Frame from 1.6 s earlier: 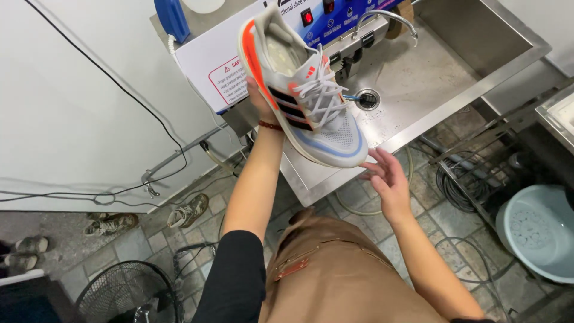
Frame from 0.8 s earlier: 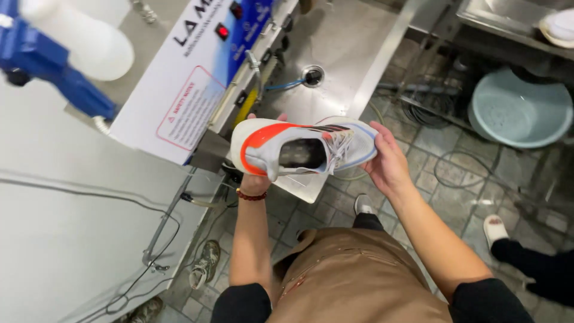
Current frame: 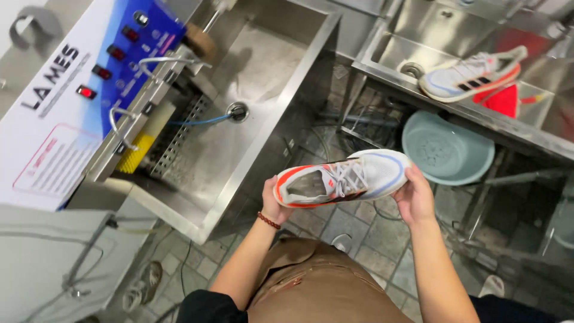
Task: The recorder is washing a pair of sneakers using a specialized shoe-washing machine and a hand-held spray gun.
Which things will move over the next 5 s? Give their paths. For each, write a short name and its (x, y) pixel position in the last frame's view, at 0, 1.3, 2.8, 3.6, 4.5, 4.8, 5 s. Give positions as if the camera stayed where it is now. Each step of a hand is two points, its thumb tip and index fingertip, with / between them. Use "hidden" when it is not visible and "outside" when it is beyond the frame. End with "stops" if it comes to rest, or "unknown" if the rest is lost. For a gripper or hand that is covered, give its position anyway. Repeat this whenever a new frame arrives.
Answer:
white and orange sneaker: (343, 179) (434, 39) (425, 16) (433, 4) (427, 8) (432, 11) (442, 6)
left hand: (273, 175)/(300, 168) (406, 50)/(416, 56) (404, 16)/(417, 21) (414, 5)/(422, 14) (408, 10)/(415, 19) (414, 9)/(421, 20) (420, 7)/(428, 19)
right hand: (410, 167)/(398, 157) outside (545, 52)/(555, 43) outside (503, 59)/(504, 57) (482, 77)/(485, 80) (480, 82)/(484, 85)

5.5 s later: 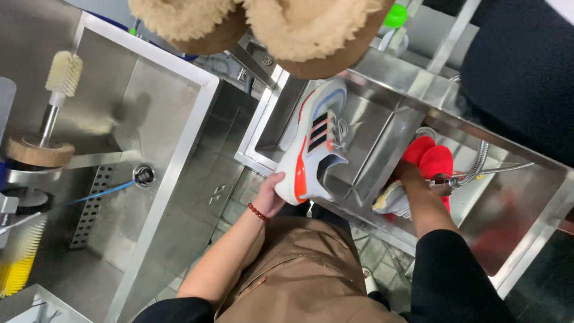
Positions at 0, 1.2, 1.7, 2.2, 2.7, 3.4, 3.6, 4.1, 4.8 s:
white and orange sneaker: (314, 144) (310, 141) (318, 144) (309, 146) (309, 131) (291, 136) (287, 145) (294, 145) (311, 133)
chrome hand-held spray gun: hidden (381, 211) (381, 175) (365, 188) (341, 186) stops
left hand: (280, 172)/(298, 160) (267, 175)/(292, 161) (276, 176)/(295, 159) (272, 167)/(290, 160) (284, 138)/(296, 137) (287, 136)/(285, 138) (282, 131)/(287, 132) (289, 137)/(288, 134) (296, 145)/(296, 139)
right hand: (386, 164)/(390, 160) (367, 212)/(392, 198) (367, 184)/(377, 181) (363, 191)/(371, 189) (340, 191)/(347, 189) (334, 190)/(341, 188) (332, 190)/(339, 189) (333, 193)/(339, 188) (333, 197)/(341, 192)

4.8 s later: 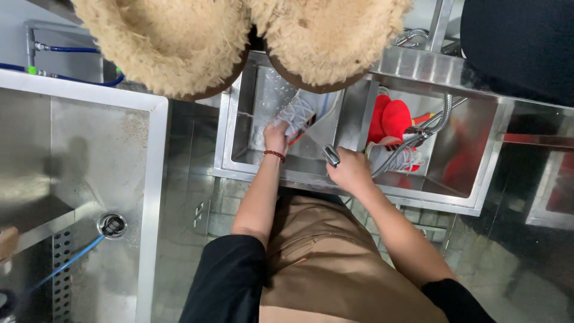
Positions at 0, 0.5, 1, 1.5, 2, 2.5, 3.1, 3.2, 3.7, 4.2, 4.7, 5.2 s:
white and orange sneaker: (302, 109) (299, 114) (288, 123) (291, 125) (298, 130) (292, 129) (297, 128) (298, 130) (305, 139) (315, 138) (328, 143) (326, 148)
chrome hand-held spray gun: (332, 156) (341, 149) (348, 143) (339, 150) (328, 159) (317, 156) (318, 155) (323, 157) (348, 173) (350, 175) (356, 171) (352, 168)
left hand: (287, 121)/(288, 115) (280, 129)/(283, 116) (270, 128)/(280, 120) (284, 136)/(288, 140) (303, 148)/(299, 154) (310, 152)/(310, 145) (314, 155)/(307, 153) (313, 157)/(307, 155) (309, 148)/(307, 142) (297, 129)/(305, 133) (322, 128)/(320, 131) (311, 126)/(316, 131)
right hand: (327, 165)/(334, 161) (335, 154)/(343, 153) (342, 150)/(349, 149) (336, 158)/(343, 155) (327, 165)/(333, 160) (318, 161)/(323, 158) (321, 160)/(326, 157) (324, 162)/(328, 159) (343, 178)/(352, 176) (347, 179)/(355, 179) (353, 175)/(361, 174) (351, 172)/(357, 171)

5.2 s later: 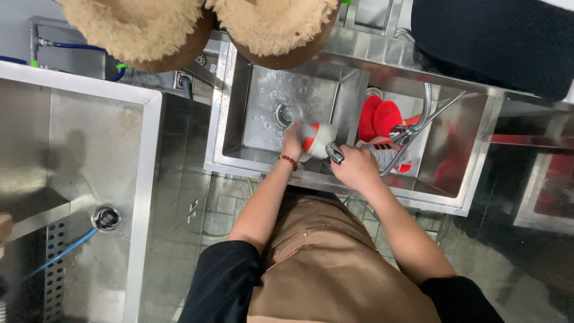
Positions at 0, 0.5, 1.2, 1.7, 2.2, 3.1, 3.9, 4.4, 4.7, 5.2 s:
white and orange sneaker: (315, 141) (314, 143) (306, 120) (309, 99) (280, 103) (303, 109) (339, 117) (342, 123) (326, 113) (330, 115)
chrome hand-held spray gun: (335, 153) (332, 152) (332, 147) (330, 147) (326, 147) (336, 151) (351, 169) (344, 177) (333, 176) (338, 174)
left hand: (298, 120)/(304, 125) (303, 119)/(296, 130) (283, 108)/(287, 112) (304, 113)/(293, 118) (286, 107)/(277, 115) (283, 115)/(284, 108) (314, 136)/(318, 123) (314, 136)/(315, 127) (297, 130)/(300, 120) (300, 128)/(305, 120)
right hand: (333, 157)/(340, 156) (333, 156)/(338, 156) (329, 153)/(335, 152) (332, 150)/(336, 150) (328, 151)/(332, 150) (334, 159)/(341, 154) (348, 176)/(355, 174) (346, 181)/(351, 180) (334, 182)/(341, 181) (340, 179)/(347, 179)

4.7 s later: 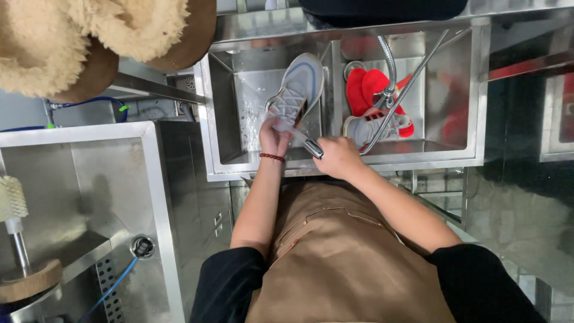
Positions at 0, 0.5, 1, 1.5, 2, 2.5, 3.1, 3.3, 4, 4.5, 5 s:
white and orange sneaker: (297, 92) (299, 93) (275, 108) (286, 113) (309, 138) (281, 159) (233, 182) (257, 163) (207, 225) outside outside
chrome hand-held spray gun: (313, 148) (316, 144) (524, 16) (514, 15) (507, 14) (502, 13) outside (461, 5) hidden hidden hidden
left hand: (276, 119)/(276, 108) (276, 115)/(278, 107) (256, 128)/(258, 120) (262, 138)/(269, 132) (280, 133)/(297, 124) (277, 148)/(284, 134) (271, 128)/(284, 116) (269, 130)/(283, 120) (203, 253)/(199, 244) outside outside
right hand: (316, 154)/(323, 150) (319, 148)/(326, 146) (490, 24)/(513, 15) outside unknown

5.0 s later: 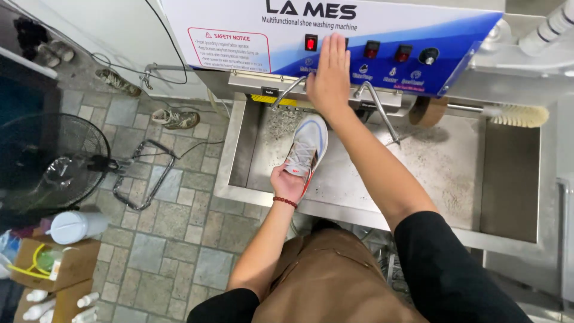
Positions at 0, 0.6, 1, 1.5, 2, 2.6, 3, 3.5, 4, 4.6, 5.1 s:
white and orange sneaker: (303, 154) (320, 135) (323, 118) (329, 107) (331, 118) (325, 108) (332, 112) (330, 110) (330, 111) (328, 107) (329, 104)
left hand: (285, 163)/(294, 152) (315, 144)/(314, 134) (317, 120)/(316, 112) (306, 93)/(321, 90) (305, 92)/(322, 87) (300, 92)/(319, 91) (303, 91)/(321, 85) (306, 92)/(322, 88) (303, 83)/(321, 75) (299, 81)/(319, 72) (299, 85)/(321, 78)
right hand: (315, 71)/(330, 34) (319, 173)/(335, 157) (319, 137)/(340, 117) (326, 111)/(337, 97) (332, 110)/(337, 100) (329, 115)/(342, 104) (326, 115)/(343, 105) (336, 122)/(343, 109) (333, 113)/(340, 103) stops

